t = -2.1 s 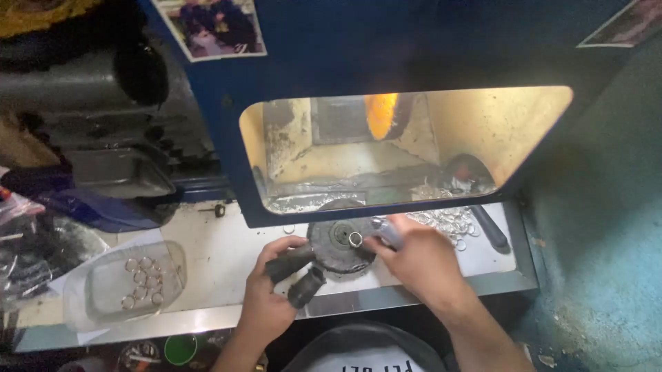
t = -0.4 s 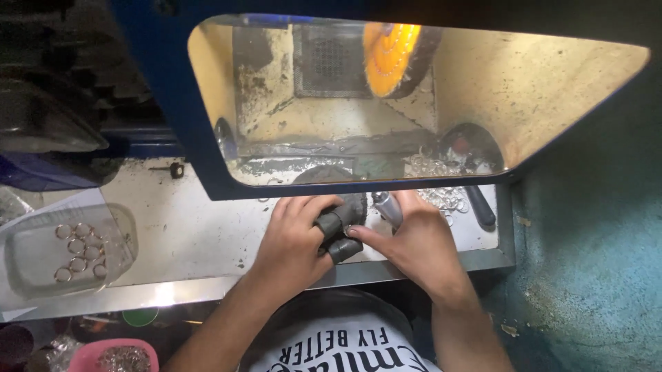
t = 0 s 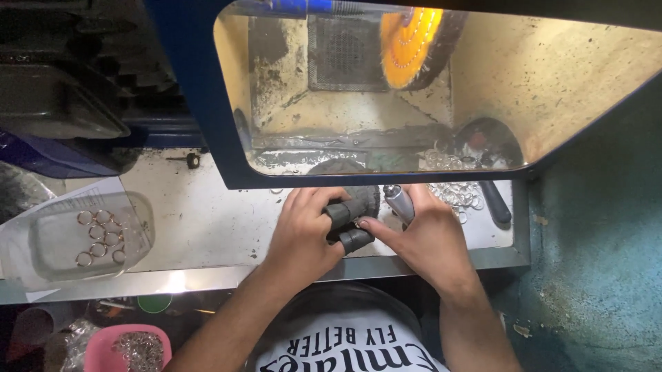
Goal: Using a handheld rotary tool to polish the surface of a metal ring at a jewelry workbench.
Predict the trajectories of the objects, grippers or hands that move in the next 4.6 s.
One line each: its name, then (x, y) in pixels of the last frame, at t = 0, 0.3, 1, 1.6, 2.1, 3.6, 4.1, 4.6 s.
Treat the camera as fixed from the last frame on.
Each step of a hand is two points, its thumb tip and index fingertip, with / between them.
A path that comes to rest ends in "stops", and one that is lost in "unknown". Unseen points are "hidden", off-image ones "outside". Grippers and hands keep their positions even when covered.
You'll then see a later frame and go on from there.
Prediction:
grey handheld rotary tool: (400, 205) (403, 205) (427, 208) (423, 201) (416, 200) (397, 226) stops
left hand: (335, 231)/(344, 219) (339, 234)/(346, 220) (353, 236)/(351, 226) (352, 231)/(348, 225) (342, 232)/(341, 222) (347, 241)/(344, 233) (349, 240)/(346, 230) (337, 241)/(347, 228)
right hand: (368, 228)/(398, 202) (366, 228)/(396, 199) (413, 205)/(434, 193) (397, 220)/(431, 189) (372, 227)/(438, 195) (379, 238)/(391, 214) stops

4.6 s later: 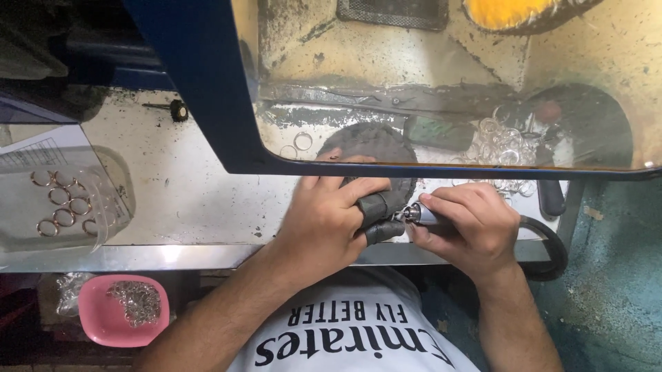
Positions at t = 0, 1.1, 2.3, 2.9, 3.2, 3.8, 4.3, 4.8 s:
grey handheld rotary tool: (431, 215) (449, 208) (433, 215) (438, 217) (431, 216) stops
left hand: (360, 228)/(374, 214) (386, 227)/(364, 220) (367, 225)/(371, 218) (364, 219)/(379, 205) (364, 221)/(374, 212) (365, 224)/(377, 212) (359, 225)/(378, 207) (364, 227)/(375, 212)
right hand: (404, 225)/(424, 199) (420, 223)/(446, 192) (405, 225)/(426, 199) (411, 227)/(433, 200) (408, 226)/(427, 198) stops

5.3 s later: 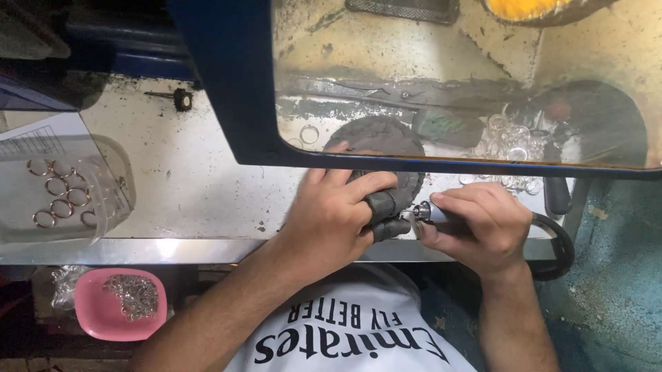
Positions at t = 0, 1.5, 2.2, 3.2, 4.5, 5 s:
grey handheld rotary tool: (439, 214) (438, 213) (437, 214) (464, 237) (438, 247) (437, 248)
left hand: (365, 224)/(382, 205) (362, 223)/(380, 212) (366, 223)/(383, 212) (381, 233)/(376, 213) (364, 221)/(377, 214) (366, 222)/(374, 221)
right hand: (411, 224)/(438, 199) (414, 224)/(437, 199) (414, 225)/(438, 200) (437, 234)/(469, 219) (410, 246)/(438, 240) (409, 246)/(437, 240)

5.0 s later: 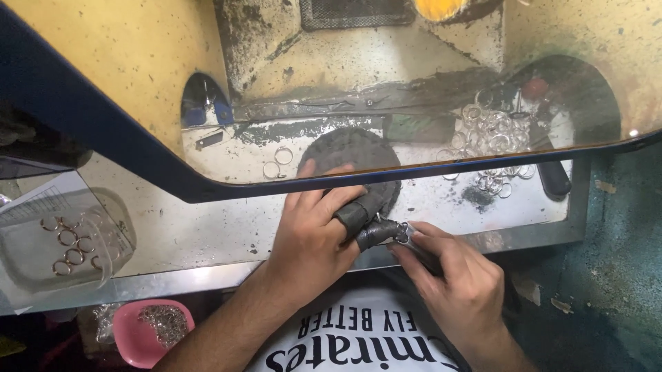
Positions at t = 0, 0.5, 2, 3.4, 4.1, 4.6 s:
grey handheld rotary tool: (420, 248) (419, 248) (420, 235) (450, 221) (421, 219) (420, 218)
left hand: (347, 231)/(353, 229) (342, 229)/(360, 220) (346, 234)/(364, 214) (350, 237)/(356, 224) (345, 240)/(353, 230) (354, 233)/(358, 222)
right hand: (393, 249)/(418, 240) (395, 249)/(418, 229) (403, 246)/(421, 224) (431, 221)/(453, 205) (397, 229)/(418, 202) (396, 229)/(416, 200)

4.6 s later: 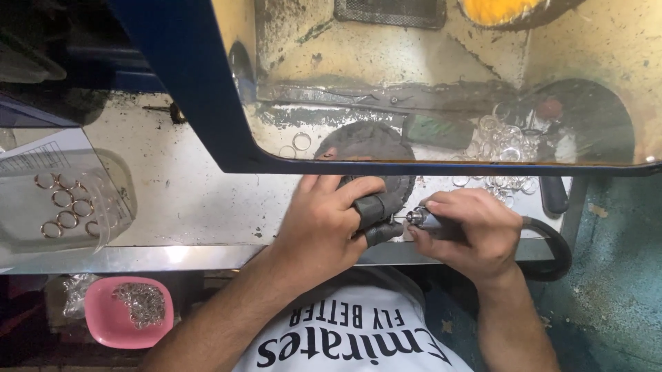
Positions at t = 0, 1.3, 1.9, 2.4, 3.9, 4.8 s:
grey handheld rotary tool: (432, 220) (438, 223) (433, 219) (433, 216) (433, 216) (472, 213)
left hand: (365, 228)/(371, 217) (370, 229)/(376, 216) (366, 229)/(372, 220) (362, 230)/(358, 235) (363, 231)/(362, 233) (381, 234)/(367, 218)
right hand: (407, 228)/(432, 202) (413, 228)/(436, 203) (411, 231)/(432, 203) (410, 229)/(433, 202) (407, 230)/(432, 202) (446, 210)/(481, 200)

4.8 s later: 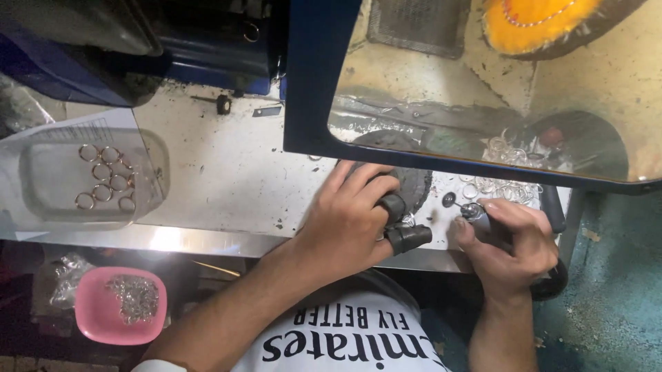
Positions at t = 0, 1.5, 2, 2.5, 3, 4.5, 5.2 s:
grey handheld rotary tool: (482, 221) (493, 227) (555, 238) (531, 219) (531, 167) (480, 207) (466, 198)
silver metal ring: (408, 220) hidden (329, 154) stops
left hand: (398, 232)/(386, 217) (348, 176)/(284, 174) (323, 219)/(314, 180) (371, 232)/(371, 199) (382, 234)/(368, 207) (375, 245)/(394, 220) (381, 225)/(386, 216)
right hand: (457, 217)/(490, 210) (467, 219)/(497, 211) (530, 224)/(568, 220) (504, 210)/(530, 194) (525, 173)/(530, 140) (434, 218)/(469, 178) (424, 215)/(476, 179)

